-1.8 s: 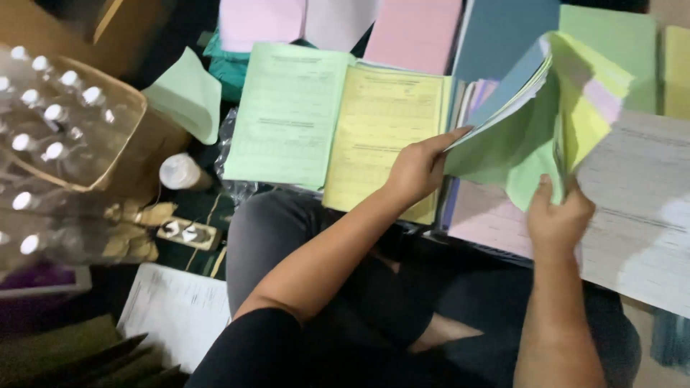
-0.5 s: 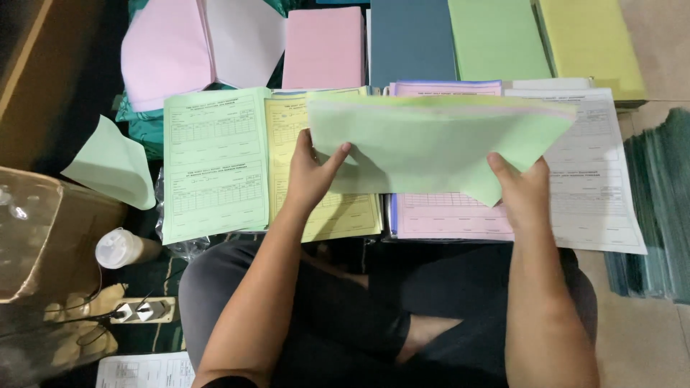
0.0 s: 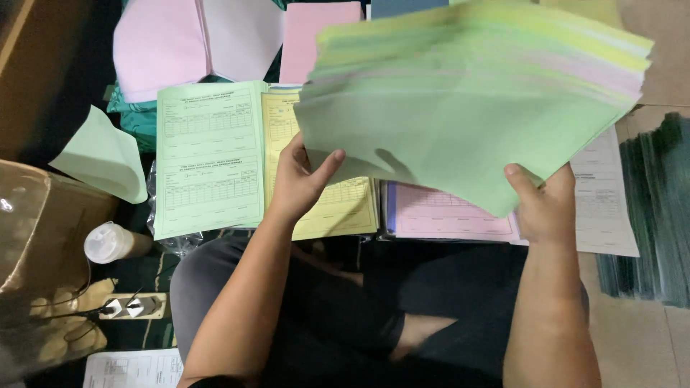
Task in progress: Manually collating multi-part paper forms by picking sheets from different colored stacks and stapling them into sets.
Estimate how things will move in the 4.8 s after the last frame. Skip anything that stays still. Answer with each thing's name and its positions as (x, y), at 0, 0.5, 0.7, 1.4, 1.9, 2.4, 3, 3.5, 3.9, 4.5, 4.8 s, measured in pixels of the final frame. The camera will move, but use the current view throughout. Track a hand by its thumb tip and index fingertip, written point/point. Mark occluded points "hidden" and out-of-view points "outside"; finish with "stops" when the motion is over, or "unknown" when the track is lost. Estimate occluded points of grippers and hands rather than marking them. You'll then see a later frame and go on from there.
bundle of collated multicolored forms: (464, 106) (430, 161) (425, 164) (390, 167) (424, 175) outside outside outside outside outside outside
red toy fire truck: hidden hidden hidden outside outside outside outside (608, 116) (589, 127) (579, 126) (582, 126)
left hand: (340, 158)/(335, 139) (340, 159)/(339, 156) (324, 158)/(337, 160) (328, 175)/(317, 153) (379, 163)/(373, 154) outside outside (603, 149)/(563, 141) (582, 161)/(556, 160) (574, 159)/(545, 158) (575, 157)/(545, 156)
right hand: (513, 174)/(525, 148) (511, 172)/(526, 170) (506, 174)/(499, 170) (496, 189)/(505, 159) (568, 241)/(565, 229) outside outside outside outside outside outside

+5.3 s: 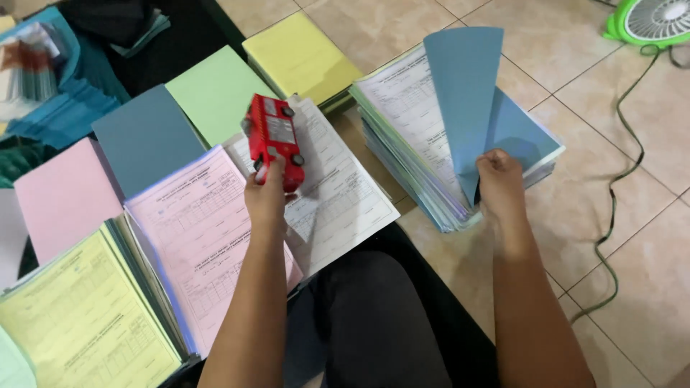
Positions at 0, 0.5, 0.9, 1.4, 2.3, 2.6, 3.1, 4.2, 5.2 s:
red toy fire truck: (274, 142) (423, 59) (432, 86) (432, 86) (349, 100) (343, 102) (343, 105) (427, 35) (427, 35)
blue cover sheet with gathered forms: (478, 108) (481, 110) (474, 114) (487, 115) (489, 109) (490, 108) (491, 107) (498, 89) (198, 384)
left hand: (285, 159)/(276, 171) (436, 99)/(397, 91) (411, 171)/(382, 138) (425, 143)/(405, 123) (368, 139)/(328, 121) (370, 111)/(329, 120) (361, 104)/(329, 119) (334, 64)/(331, 65) (157, 386)/(174, 366)
right hand: (481, 160)/(475, 165) (483, 160)/(477, 164) (481, 165)/(475, 170) (488, 168)/(484, 172) (495, 166)/(488, 171) (494, 164)/(489, 170) (491, 165)/(488, 170) (491, 160)/(493, 162) outside

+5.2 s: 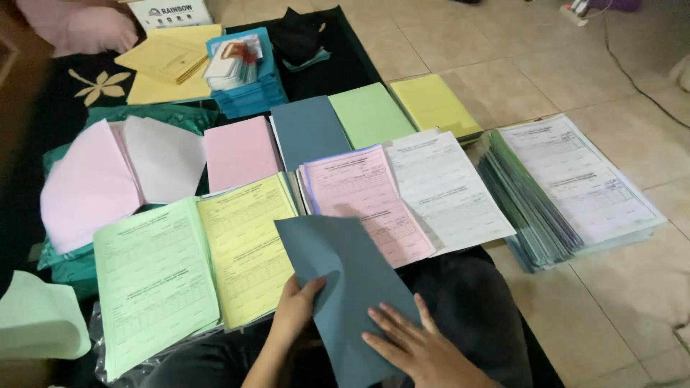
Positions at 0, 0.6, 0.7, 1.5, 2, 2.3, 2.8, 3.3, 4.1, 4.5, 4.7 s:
blue cover sheet with gathered forms: (350, 291) (392, 276) (386, 245) (451, 164) (438, 168) (439, 165) (446, 167) (441, 167) (331, 207) (333, 213) (332, 214)
left hand: (317, 283)/(319, 278) (278, 281)/(327, 260) (308, 283)/(325, 269) (442, 250)/(426, 239) (436, 224)/(434, 229) (426, 231)/(429, 235) (444, 228)/(438, 226) (440, 221)/(434, 219) (337, 277)/(336, 278) stops
right hand: (384, 367)/(362, 330) (422, 302)/(431, 318) (454, 279)/(449, 274) (476, 203)/(452, 189) (454, 229)/(444, 207) (455, 221)/(453, 209) (461, 217)/(454, 207) (462, 221)/(458, 207) (362, 258)/(353, 247) (362, 264)/(360, 249) (362, 261)/(361, 253)

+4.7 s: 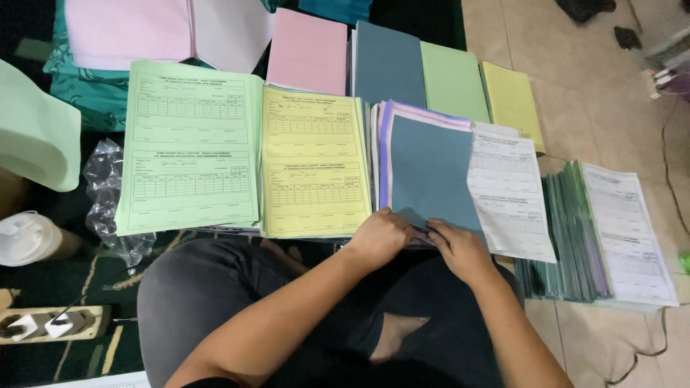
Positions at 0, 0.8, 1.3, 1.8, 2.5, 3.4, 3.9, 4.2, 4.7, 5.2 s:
blue cover sheet with gathered forms: (431, 175) (432, 172) (438, 162) (319, 146) (313, 150) (313, 147) (313, 148) (317, 146) (210, 114) (209, 122)
left hand: (409, 231)/(406, 234) (408, 234)/(403, 230) (304, 229)/(296, 205) (287, 236)/(278, 218) (288, 210)/(294, 205) (286, 215)/(293, 192) (282, 204)/(282, 200) (250, 195)/(247, 168) (167, 215)/(168, 208) (161, 209)/(162, 207)
right hand: (433, 233)/(429, 224) (431, 234)/(428, 221) (478, 201)/(481, 197) (336, 207)/(318, 196) (311, 216)/(315, 203) (314, 219)/(313, 204) (316, 213)/(317, 204) (333, 197)/(341, 199) (222, 176)/(211, 171) (222, 190)/(216, 186)

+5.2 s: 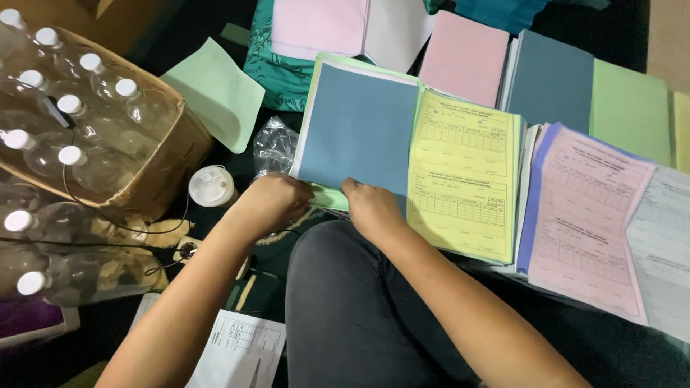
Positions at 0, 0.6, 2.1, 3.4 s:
left hand: (305, 202)/(305, 201) (300, 182)/(285, 178) (303, 194)/(298, 179) (314, 209)/(316, 197)
right hand: (356, 195)/(350, 189) (358, 182)/(369, 185) (359, 184)/(360, 180) (358, 188)/(359, 182)

